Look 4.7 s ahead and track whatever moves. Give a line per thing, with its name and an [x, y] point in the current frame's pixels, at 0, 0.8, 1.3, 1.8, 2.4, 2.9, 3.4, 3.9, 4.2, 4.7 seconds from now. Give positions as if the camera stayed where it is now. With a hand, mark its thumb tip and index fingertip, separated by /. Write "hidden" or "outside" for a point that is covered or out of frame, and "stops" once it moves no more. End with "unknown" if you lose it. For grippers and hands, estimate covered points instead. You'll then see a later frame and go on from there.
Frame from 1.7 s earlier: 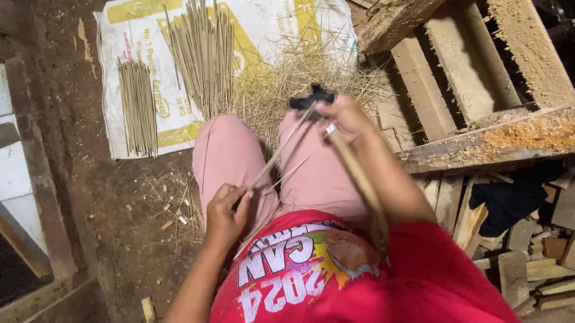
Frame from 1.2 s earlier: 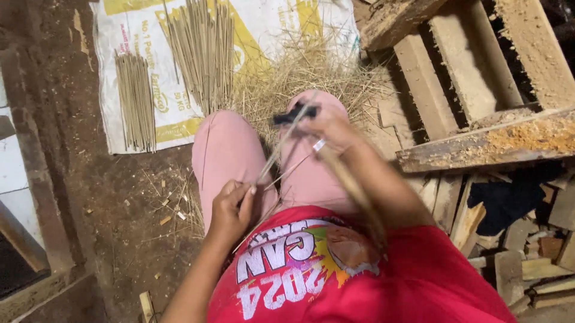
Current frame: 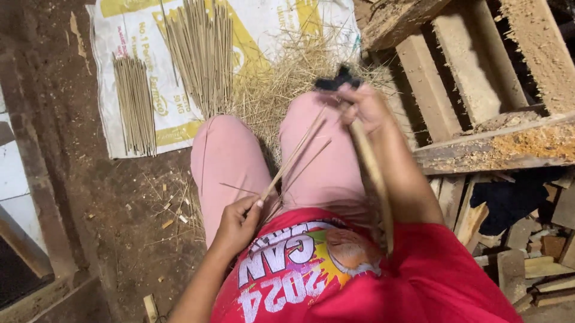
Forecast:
thin bamboo stick: [291, 158] [269, 140] [286, 166] [292, 147] [287, 157] [286, 158] [280, 168] [284, 164] [287, 157] [289, 152]
knife with long wooden handle: [370, 164] [334, 197] [357, 183] [334, 210] [346, 196] [331, 203] [375, 167] [381, 175] [334, 202] [329, 208]
left hand: [261, 205]/[268, 204] [247, 192]/[254, 198] [257, 208]/[262, 206] [265, 193]/[267, 187] [258, 199]/[258, 195] [260, 206]/[261, 195] [254, 212]/[260, 219] [253, 207]/[257, 204] [256, 203]/[260, 200] [258, 198]/[260, 193]
right hand: [343, 90]/[344, 90] [298, 150]/[296, 143] [308, 124]/[307, 114] [286, 170]/[275, 165] [301, 145]/[301, 142] [287, 158]/[286, 157] [350, 92]/[348, 91] [358, 94]/[353, 88] [283, 153]/[286, 148] [285, 166]/[280, 161]

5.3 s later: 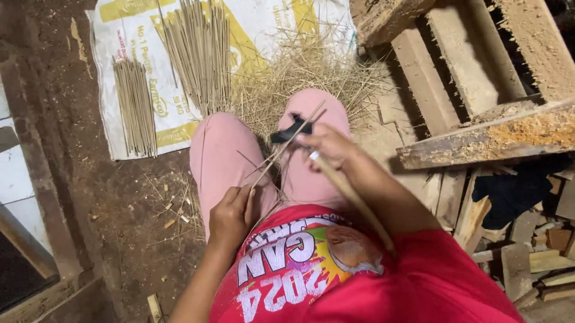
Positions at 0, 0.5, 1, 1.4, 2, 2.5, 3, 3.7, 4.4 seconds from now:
knife with long wooden handle: [343, 187] [351, 177] [339, 192] [353, 171] [316, 210] [345, 187] [321, 211] [341, 189] [347, 176]
left hand: [253, 193]/[252, 188] [257, 196]/[263, 194] [260, 188]/[262, 186] [262, 187]/[263, 185] [257, 183]/[258, 182] [257, 193]/[257, 191] [259, 184]/[258, 181] [249, 182]/[247, 179] [243, 185]/[243, 184]
right hand: [297, 136]/[294, 133] [309, 119]/[299, 106] [291, 148]/[285, 142] [321, 109]/[319, 106] [268, 173]/[267, 171] [300, 126]/[302, 130] [272, 170]/[278, 170] [291, 136]/[289, 131] [312, 117]/[315, 104]

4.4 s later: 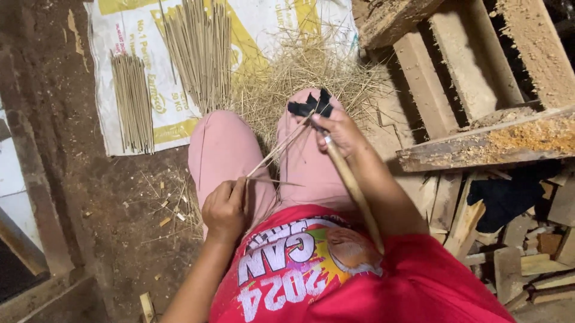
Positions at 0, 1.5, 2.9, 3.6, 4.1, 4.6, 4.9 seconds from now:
thin bamboo stick: [277, 149] [270, 169] [187, 193] [276, 135] [283, 140] [283, 145] [282, 149]
knife with long wooden handle: [348, 175] [340, 183] [317, 180] [317, 198] [318, 197] [319, 207] [366, 163]
left hand: [243, 181]/[243, 181] [262, 182]/[264, 188] [236, 151]/[237, 160] [250, 173]/[249, 169] [253, 181]/[253, 177] [258, 183]/[258, 183] [251, 193]/[252, 193]
right hand: [314, 115]/[318, 103] [298, 123]/[299, 125] [286, 127]/[280, 127] [271, 150]/[271, 149] [268, 155]/[275, 156] [273, 166]/[276, 163] [339, 87]/[341, 83]

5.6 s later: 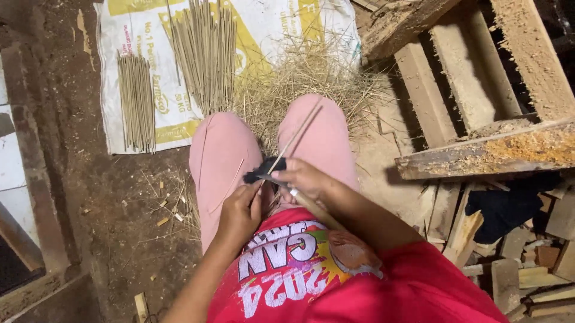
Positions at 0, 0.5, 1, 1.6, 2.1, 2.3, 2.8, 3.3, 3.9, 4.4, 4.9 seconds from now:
thin bamboo stick: [287, 145] [288, 147] [286, 149] [286, 155] [274, 142] [282, 146] [284, 147] [283, 155] [278, 156] [261, 178] [255, 186]
knife with long wooden handle: [317, 211] [319, 212] [321, 213] [345, 188] [345, 187] [316, 210] [319, 212] [320, 215] [329, 207] [326, 198] [334, 193]
left hand: [256, 195]/[262, 184] [260, 196]/[264, 187] [254, 202]/[263, 189] [251, 203]/[264, 191] [244, 200]/[257, 184] [253, 196]/[262, 184] [254, 196]/[266, 184] [253, 197]/[267, 188] [247, 198]/[260, 193] [255, 189]/[260, 186] [256, 190]/[256, 190]
right hand: [275, 174]/[274, 171] [277, 177]/[273, 172] [277, 172]/[281, 175] [289, 140]/[289, 134] [313, 124]/[313, 121] [269, 177]/[269, 173] [276, 178]/[276, 177] [273, 179]/[272, 175] [278, 164]/[276, 163] [279, 153]/[277, 151] [287, 141]/[287, 140]

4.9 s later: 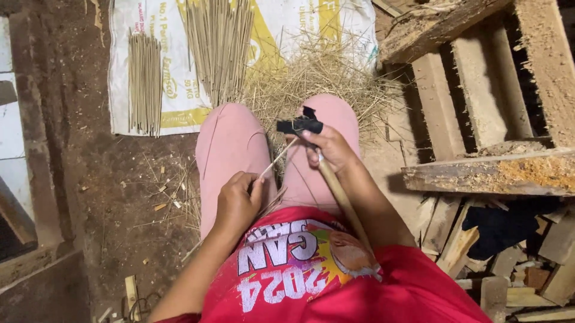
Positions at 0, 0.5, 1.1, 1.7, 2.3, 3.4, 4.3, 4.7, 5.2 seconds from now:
thin bamboo stick: [259, 178] [260, 173] [234, 196] [212, 213] [289, 140] [290, 136] [290, 149] [290, 142] [279, 138]
knife with long wooden handle: [338, 191] [315, 209] [325, 201] [334, 199] [315, 209] [312, 203] [380, 170] [344, 187] [337, 185]
left hand: [260, 181]/[260, 182] [260, 177]/[258, 179] [255, 180]/[253, 183] [227, 175]/[223, 189] [262, 183]/[267, 187] [260, 172]/[262, 172] [254, 190]/[255, 189] [256, 180]/[255, 180] [249, 179]/[251, 178]
right hand: [296, 135]/[295, 134] [275, 162]/[276, 152] [286, 156]/[283, 150] [307, 143]/[291, 133] [275, 165]/[275, 164] [276, 160]/[275, 152] [361, 96]/[361, 95] [302, 131]/[299, 122] [307, 128]/[310, 116]

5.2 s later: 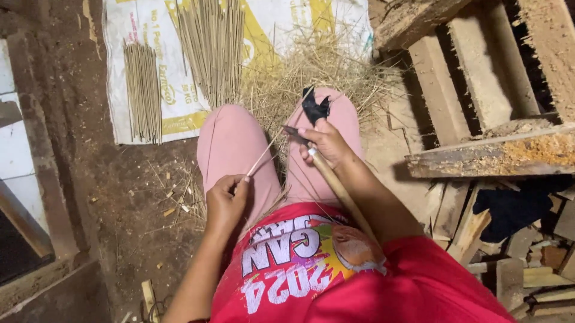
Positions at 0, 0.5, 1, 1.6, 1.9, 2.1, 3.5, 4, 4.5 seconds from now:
thin bamboo stick: [274, 140] [274, 141] [283, 138] [282, 142] [281, 146] [281, 143] [265, 167] [271, 153] [273, 153]
knife with long wooden handle: [335, 183] [337, 182] [319, 196] [321, 197] [335, 189] [316, 200] [340, 182] [341, 182] [334, 187]
left hand: [247, 183]/[249, 182] [247, 182]/[247, 181] [253, 180]/[255, 181] [251, 184]/[251, 183] [250, 183]/[250, 183] [250, 179]/[250, 178] [254, 191]/[257, 194] [238, 200]/[242, 197] [232, 208]/[235, 205]
right hand: [301, 128]/[304, 116] [308, 123]/[309, 114] [277, 155]/[274, 150] [277, 151]/[278, 146] [292, 141]/[297, 127] [276, 162]/[273, 156] [289, 131]/[292, 124] [293, 129]/[294, 116] [294, 143]/[290, 140]

